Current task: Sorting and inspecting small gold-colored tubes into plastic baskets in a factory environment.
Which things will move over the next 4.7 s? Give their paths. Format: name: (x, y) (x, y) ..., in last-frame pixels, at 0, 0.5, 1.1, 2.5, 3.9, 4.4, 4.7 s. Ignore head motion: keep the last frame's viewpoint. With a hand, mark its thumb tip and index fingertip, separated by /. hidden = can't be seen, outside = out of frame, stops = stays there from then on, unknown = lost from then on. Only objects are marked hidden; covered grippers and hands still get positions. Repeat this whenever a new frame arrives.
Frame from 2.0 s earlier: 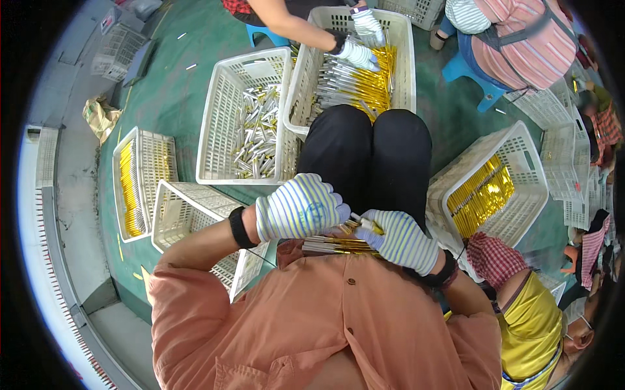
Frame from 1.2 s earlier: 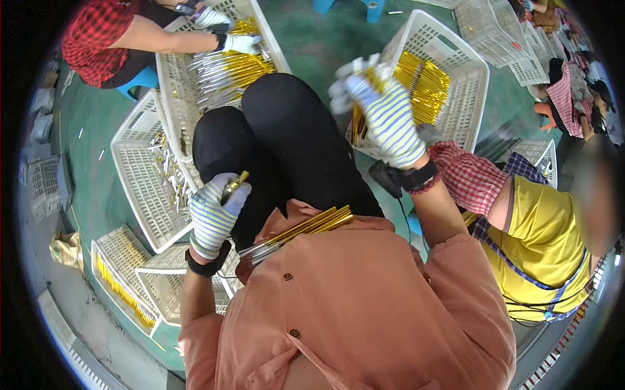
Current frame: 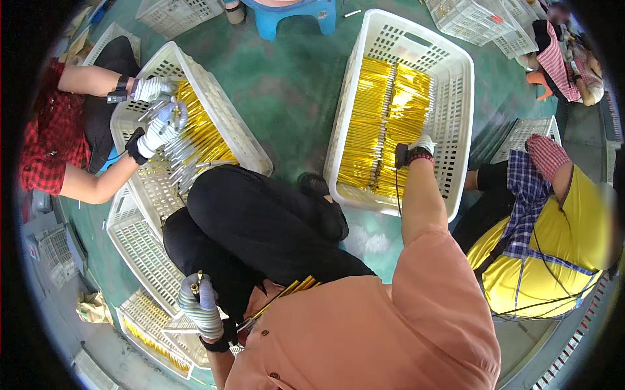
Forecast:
bunch of gold tubes: (412, 132) (415, 107) hidden hidden hidden hidden hidden
bunch of gold tubes: (283, 295) (283, 295) (265, 307) (295, 303) (266, 285) (275, 266) (287, 277)
left hand: (204, 273)/(205, 271) (207, 268)/(207, 267) (143, 252)/(134, 246) (246, 304)/(242, 288) (262, 292)/(245, 283) (279, 305)/(280, 291) (280, 299)/(280, 285)
right hand: (417, 151)/(423, 146) (420, 114)/(423, 111) (279, 302)/(278, 294) (289, 276)/(291, 263) (282, 289)/(281, 276) (275, 278)/(270, 264) (299, 279)/(295, 273)

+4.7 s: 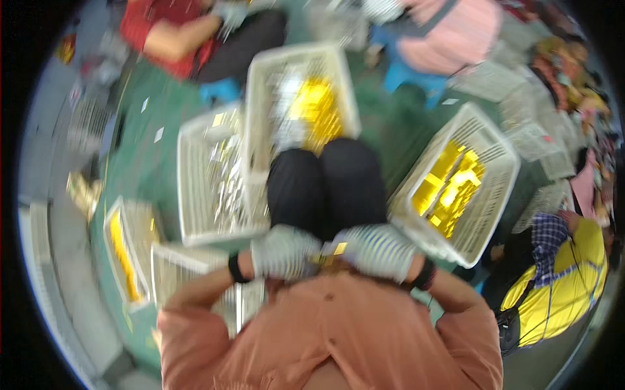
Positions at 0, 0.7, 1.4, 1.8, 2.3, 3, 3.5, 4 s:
bunch of gold tubes: (334, 250) (355, 217) (394, 216) (331, 266) (323, 244) (417, 182) (475, 171) (453, 211)
left hand: (314, 268)/(320, 257) (325, 233)/(320, 219) (305, 250)/(297, 233) (231, 200)/(227, 183) (307, 253)/(298, 246) (200, 182)/(198, 168) (298, 180)/(299, 155) (295, 170)/(302, 146)
right hand: (346, 255)/(341, 251) (351, 226)/(351, 213) (386, 229)/(381, 217) (329, 266)/(337, 266) (330, 252)/(334, 240) (405, 188)/(400, 192) (468, 166)/(467, 165) (467, 208)/(460, 204)

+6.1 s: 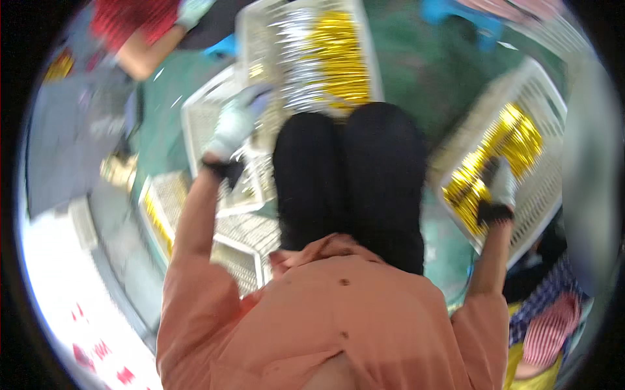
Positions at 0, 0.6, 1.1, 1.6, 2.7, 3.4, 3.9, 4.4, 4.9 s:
white basket of stacked gold tubes: (503, 156) (521, 167) (511, 163) (507, 164) (507, 170) (504, 161) (504, 159) stops
bundle of silver-tipped gold tubes: hidden hidden hidden hidden (314, 84) (300, 210) (348, 264) (310, 282) (306, 273)
left hand: (250, 105)/(255, 94) (356, 106)/(355, 102) (337, 121)/(331, 122) (333, 101)/(328, 103) (279, 96)/(273, 89) (279, 212)/(289, 198) (305, 242)/(316, 240) (296, 264)/(308, 256) (296, 244)/(302, 233)
right hand: (481, 153)/(474, 155) (439, 214)/(440, 211) (431, 191)/(432, 187) (423, 188)/(429, 180) (429, 176)/(431, 174) (429, 174)/(432, 176) (432, 170)/(434, 168) (317, 255)/(313, 237) (321, 240)/(324, 226)

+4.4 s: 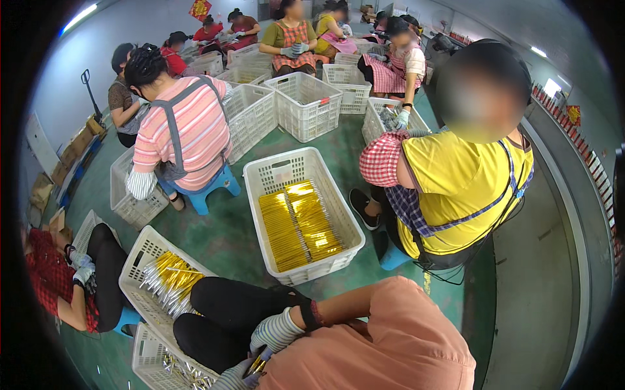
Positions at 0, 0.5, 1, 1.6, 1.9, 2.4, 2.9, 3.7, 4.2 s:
bundle of silver-tipped gold tubes: (260, 363) (259, 365) (264, 356) (274, 342) (267, 348) (239, 373) stops
small bunch of gold tubes: hidden hidden hidden (249, 280) (248, 287) (243, 336) (258, 342) (241, 333) (264, 342)
left hand: (259, 372)/(264, 365) (248, 365)/(247, 359) (233, 353)/(230, 351) (255, 362)/(253, 353) (258, 368)/(252, 364) (239, 350)/(232, 350) (252, 356)/(244, 357) (239, 353)/(230, 351) (251, 364)/(242, 352)
right hand: (263, 358)/(255, 355) (263, 354)/(258, 348) (244, 351)/(246, 341) (247, 283)/(253, 289) (246, 298)/(248, 298) (247, 336)/(242, 332) (262, 333)/(262, 328) (245, 338)/(246, 330) (258, 344)/(247, 340)

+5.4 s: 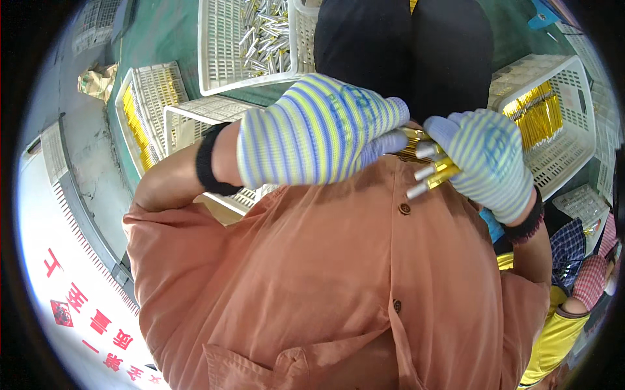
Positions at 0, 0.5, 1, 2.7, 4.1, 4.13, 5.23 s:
bundle of silver-tipped gold tubes: (410, 146) (412, 140) (400, 142) (399, 141) (374, 137) (369, 136) (383, 137)
small bunch of gold tubes: (439, 170) (542, 115) (514, 135) hidden hidden hidden hidden
small bunch of gold tubes: hidden hidden hidden (409, 61) hidden hidden (374, 108)
left hand: (392, 142)/(394, 114) (354, 148)/(377, 118) (348, 145)/(352, 124) (366, 80)/(367, 67) (350, 137)/(358, 112) (351, 144)/(357, 117) (362, 122)/(354, 104)
right hand: (428, 153)/(430, 124) (552, 96)/(540, 87) (509, 133)/(510, 127) (542, 109)/(534, 105) (417, 133)/(408, 127) (403, 134)/(396, 130) (396, 120)/(403, 117)

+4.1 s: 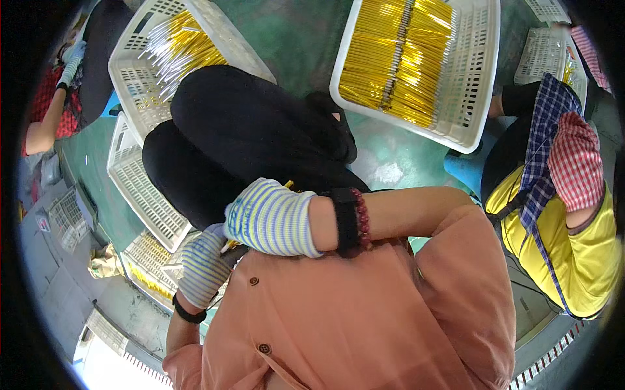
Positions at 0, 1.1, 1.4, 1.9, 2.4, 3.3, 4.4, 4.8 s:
bundle of silver-tipped gold tubes: (234, 246) (234, 247) (234, 247) (234, 247) (261, 226) (238, 251) stops
small bunch of gold tubes: hidden (229, 221) (225, 219) (231, 221) (240, 175) (241, 233) (254, 205) (255, 210)
left hand: (240, 250)/(231, 230) (229, 237)/(222, 224) (224, 233)/(210, 225) (216, 254)/(204, 242) (230, 231)/(230, 210) (229, 260)/(216, 245) (242, 228)/(240, 210) (240, 227)/(232, 212)
right hand: (247, 231)/(246, 228) (244, 217)/(248, 209) (235, 228)/(243, 212) (252, 226)/(251, 211) (241, 188)/(235, 175) (246, 244)/(246, 228) (262, 213)/(261, 199) (253, 223)/(261, 208)

